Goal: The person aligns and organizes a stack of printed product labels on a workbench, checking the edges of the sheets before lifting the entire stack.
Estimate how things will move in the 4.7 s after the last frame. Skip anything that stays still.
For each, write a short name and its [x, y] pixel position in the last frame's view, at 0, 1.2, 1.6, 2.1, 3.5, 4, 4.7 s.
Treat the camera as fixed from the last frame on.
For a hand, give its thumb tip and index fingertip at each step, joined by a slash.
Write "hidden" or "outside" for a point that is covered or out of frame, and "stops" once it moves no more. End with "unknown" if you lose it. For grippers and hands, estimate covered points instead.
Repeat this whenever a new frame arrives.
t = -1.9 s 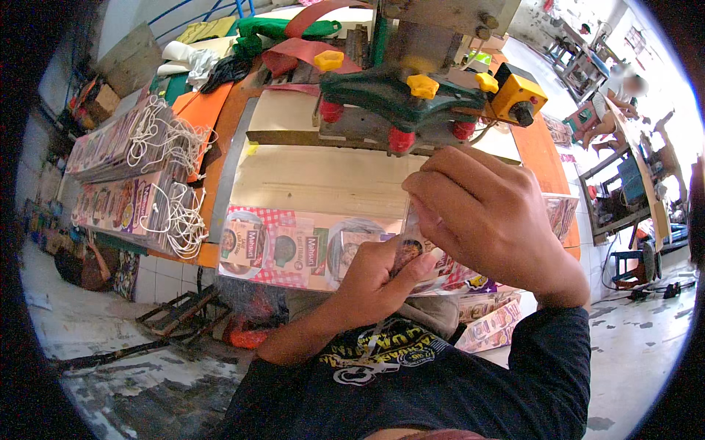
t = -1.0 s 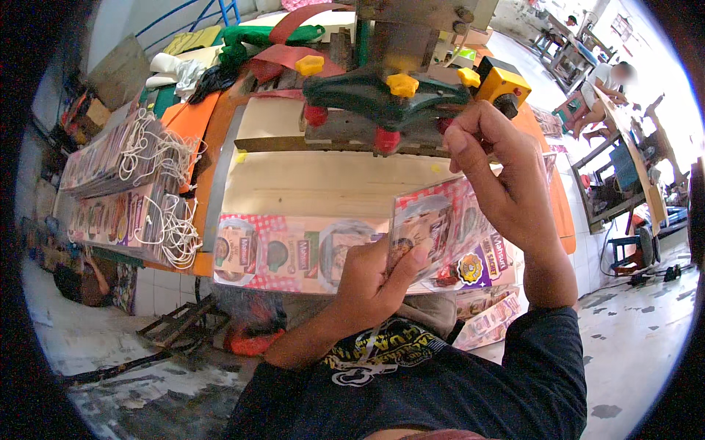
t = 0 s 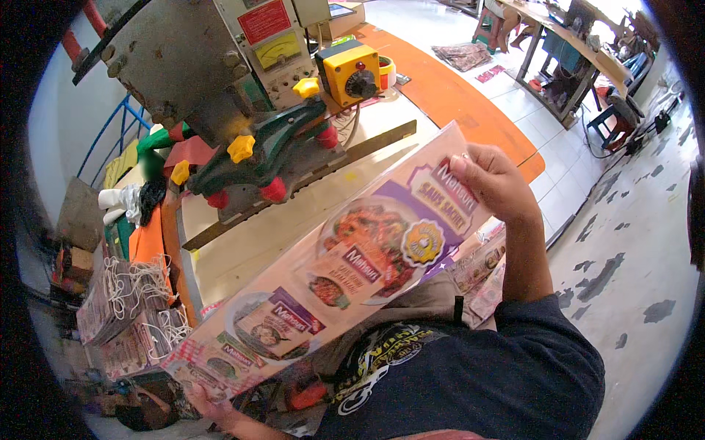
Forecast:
long printed label sheet in clear plastic: [325, 275] [332, 366] [330, 365] [356, 368] [541, 245] [576, 195] [434, 215]
left hand: [194, 387]/[184, 361] [323, 277]/[321, 271] [322, 286]/[332, 283] [340, 388]/[332, 378] [106, 407]/[109, 412] [114, 414]/[121, 416] [151, 403]/[143, 409]
right hand: [452, 159]/[432, 168] [363, 298]/[356, 284] [364, 309]/[365, 289] [401, 354]/[398, 335] [595, 112]/[584, 109] [610, 92]/[602, 92] [548, 116]/[531, 123]

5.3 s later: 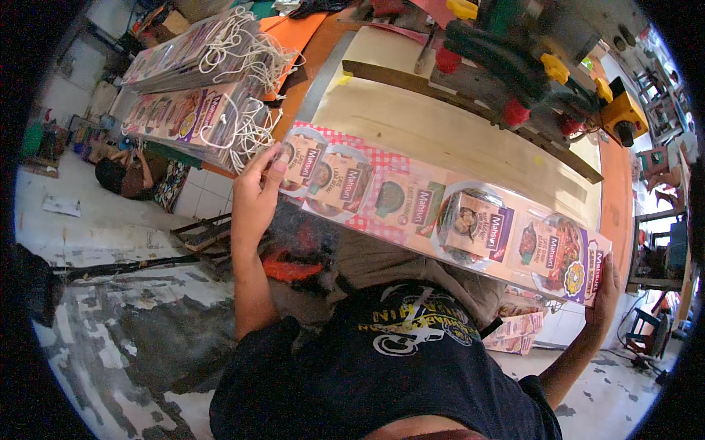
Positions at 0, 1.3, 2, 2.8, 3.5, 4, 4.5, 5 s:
long printed label sheet in clear plastic: [457, 218] [466, 231] [456, 233] [460, 185] hidden hidden hidden hidden
stack of long printed label sheets: [306, 148] [306, 148] [426, 224] [428, 170] [464, 169] [468, 166] [471, 168] [468, 173]
left hand: [280, 161]/[275, 146] [294, 170]/[280, 151] [281, 150]/[276, 149] [252, 115]/[253, 101] [260, 119]/[286, 92] [267, 111]/[285, 92] stops
right hand: [610, 257]/[596, 250] [581, 264]/[576, 274] [573, 266]/[566, 268] [593, 246]/[588, 229] [569, 244]/[588, 216] [587, 248]/[610, 232] [596, 256]/[606, 242] [602, 260]/[606, 245]

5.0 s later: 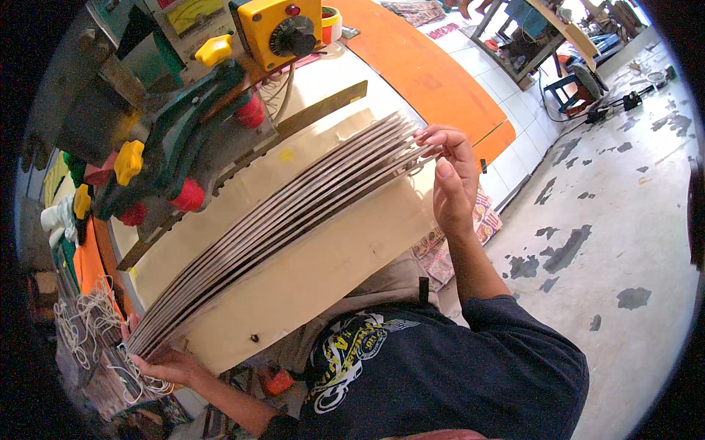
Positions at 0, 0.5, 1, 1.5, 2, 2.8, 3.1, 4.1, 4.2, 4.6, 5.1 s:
stack of long printed label sheets: [264, 222] [267, 218] [263, 221] [262, 219] [260, 219] [260, 225] [260, 226] [264, 236] [263, 237] [262, 230] [257, 233]
right hand: [438, 165]/[431, 140] [450, 161]/[431, 125] [445, 167]/[424, 126] [443, 165]/[423, 127] [448, 156]/[419, 117] [444, 159]/[420, 124] [443, 161]/[419, 124] [441, 152]/[418, 117] [439, 154]/[414, 116] [429, 153]/[406, 112] [409, 170]/[389, 122]

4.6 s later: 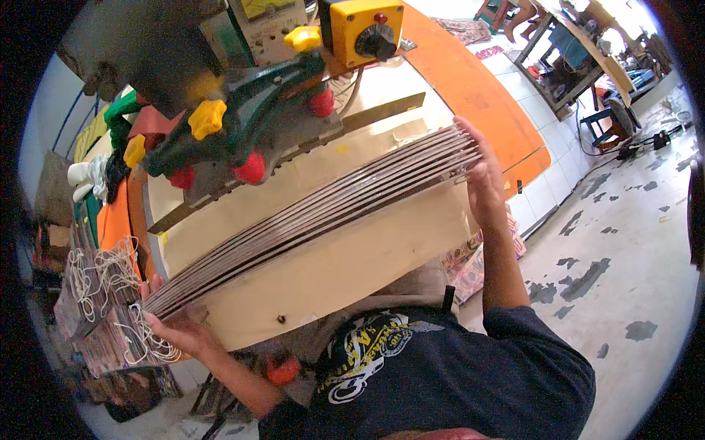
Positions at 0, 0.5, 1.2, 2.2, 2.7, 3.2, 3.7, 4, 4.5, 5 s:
stack of long printed label sheets: [311, 214] [303, 218] [299, 233] [272, 232] [263, 232] [253, 244] [256, 238] [258, 236] [268, 227] [263, 228]
left hand: [145, 316]/[145, 286] [150, 324]/[155, 284] [149, 321]/[160, 295] [151, 338]/[147, 312] [166, 329]/[159, 330] [150, 345]/[157, 341] [142, 345]/[152, 341] [144, 344]/[153, 342] [167, 340]/[168, 337] [171, 335]/[167, 334]
right hand: [478, 166]/[458, 127] [458, 178]/[441, 135] [457, 185]/[443, 156] [462, 155]/[471, 141] [484, 145]/[461, 137] [476, 150]/[455, 142] [466, 151]/[459, 140] [458, 155]/[457, 147] [456, 155]/[465, 145] [449, 157]/[458, 142]

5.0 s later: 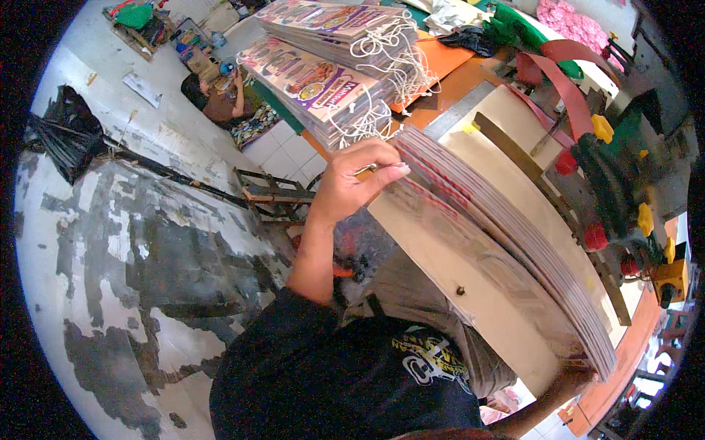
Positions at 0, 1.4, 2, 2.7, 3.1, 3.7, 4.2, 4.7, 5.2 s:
left hand: [402, 172]/[399, 166] [321, 147]/[281, 125] [367, 145]/[357, 120] [367, 141]/[362, 121] [371, 140]/[357, 116] [368, 142]/[359, 126] [361, 143]/[357, 128] [369, 143]/[359, 126] [374, 145]/[363, 123]
right hand: [578, 357]/[588, 359] [581, 362]/[587, 359] [576, 362]/[582, 362] [588, 381]/[593, 360] [581, 362]/[589, 357] [581, 366]/[587, 361] stops

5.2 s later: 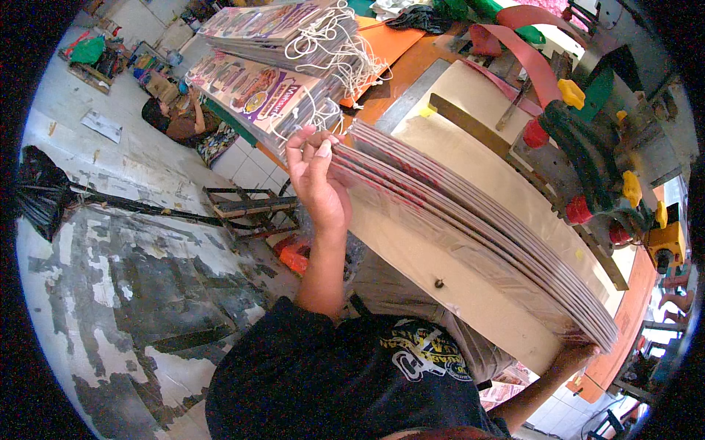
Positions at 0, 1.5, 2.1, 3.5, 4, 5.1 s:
stack of long printed label sheets: [487, 218] [488, 219] [484, 235] [500, 250] [508, 254] [677, 224]
left hand: [323, 147]/[309, 126] [319, 143]/[313, 115] [259, 167]/[270, 180] [471, 267]/[494, 196] [478, 262]/[484, 199] [609, 225]/[596, 171]
right hand: [583, 336]/[588, 331] [587, 336]/[590, 330] [587, 348]/[592, 324] [586, 345]/[590, 317] [606, 359]/[612, 326] unknown

